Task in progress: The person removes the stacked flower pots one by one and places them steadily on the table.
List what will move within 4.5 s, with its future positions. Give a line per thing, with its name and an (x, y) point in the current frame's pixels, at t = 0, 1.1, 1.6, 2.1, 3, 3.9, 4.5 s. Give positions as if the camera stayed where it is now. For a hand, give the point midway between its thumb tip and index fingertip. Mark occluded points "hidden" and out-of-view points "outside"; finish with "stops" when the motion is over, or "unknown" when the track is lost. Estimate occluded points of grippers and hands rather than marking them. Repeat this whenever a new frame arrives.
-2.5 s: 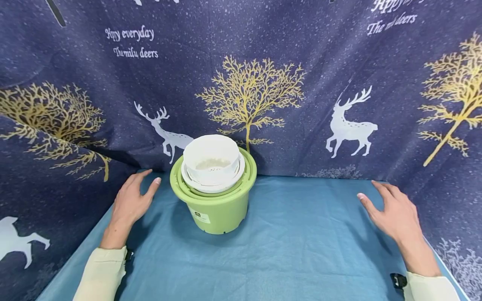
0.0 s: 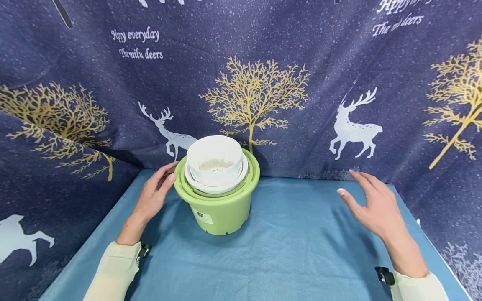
right hand: (345, 182) (324, 173) (315, 171) (306, 170) (288, 168) (272, 169) (258, 169)

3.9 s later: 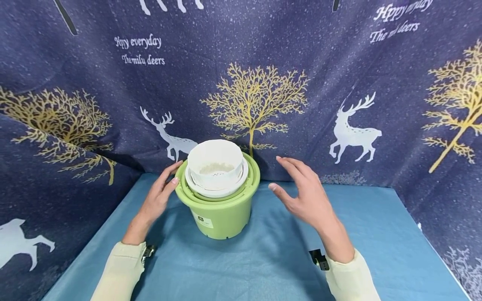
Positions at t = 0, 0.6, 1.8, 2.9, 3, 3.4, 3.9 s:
right hand: (272, 173) (258, 173) (239, 169) (225, 170) stops

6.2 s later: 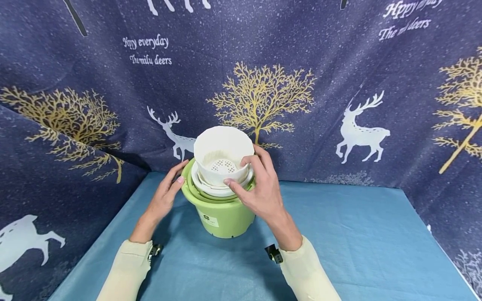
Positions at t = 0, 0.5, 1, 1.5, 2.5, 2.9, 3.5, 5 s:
white faceted flower pot: (224, 156) (226, 153) (229, 150) (233, 147) (255, 141) (267, 139) (280, 137) (293, 148)
right hand: (233, 174) (235, 172) (239, 170) (243, 169) (265, 164) (275, 161) (288, 159) (300, 165)

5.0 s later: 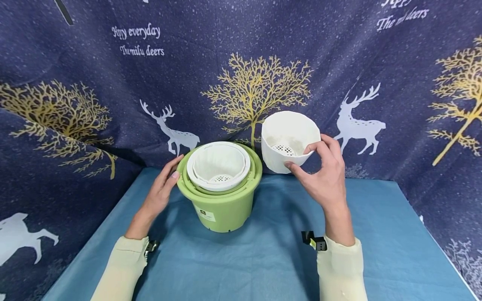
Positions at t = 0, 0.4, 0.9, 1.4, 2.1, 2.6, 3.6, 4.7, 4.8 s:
white faceted flower pot: (290, 142) (294, 146) (295, 154) (291, 160) (287, 168) (284, 172) (282, 181) stops
right hand: (297, 159) (299, 165) (297, 173) (295, 178) (292, 183) (291, 186) stops

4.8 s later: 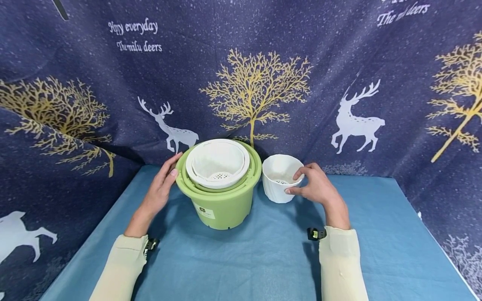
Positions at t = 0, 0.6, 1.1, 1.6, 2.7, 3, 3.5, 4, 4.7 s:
right hand: (291, 187) (292, 181) (291, 172) (285, 168) (265, 169) (260, 170) (249, 172) (243, 174) (235, 175)

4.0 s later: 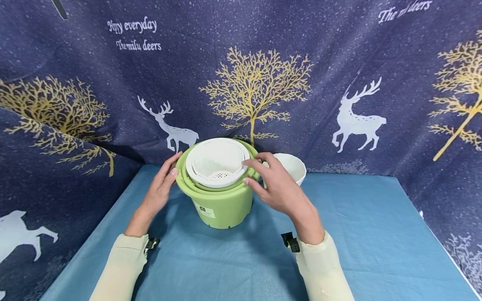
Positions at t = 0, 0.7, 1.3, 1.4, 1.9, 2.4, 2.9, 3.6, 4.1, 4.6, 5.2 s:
white scalloped-rim flower pot: (218, 161) (218, 161) (218, 161) (218, 161) (218, 160) (218, 161) (218, 160) (218, 158) (218, 156) (219, 152) (221, 148)
right hand: (243, 173) (235, 174) (232, 175) (233, 176) (232, 178) (231, 178) (230, 177) (227, 173) (228, 173) (229, 170) (232, 169)

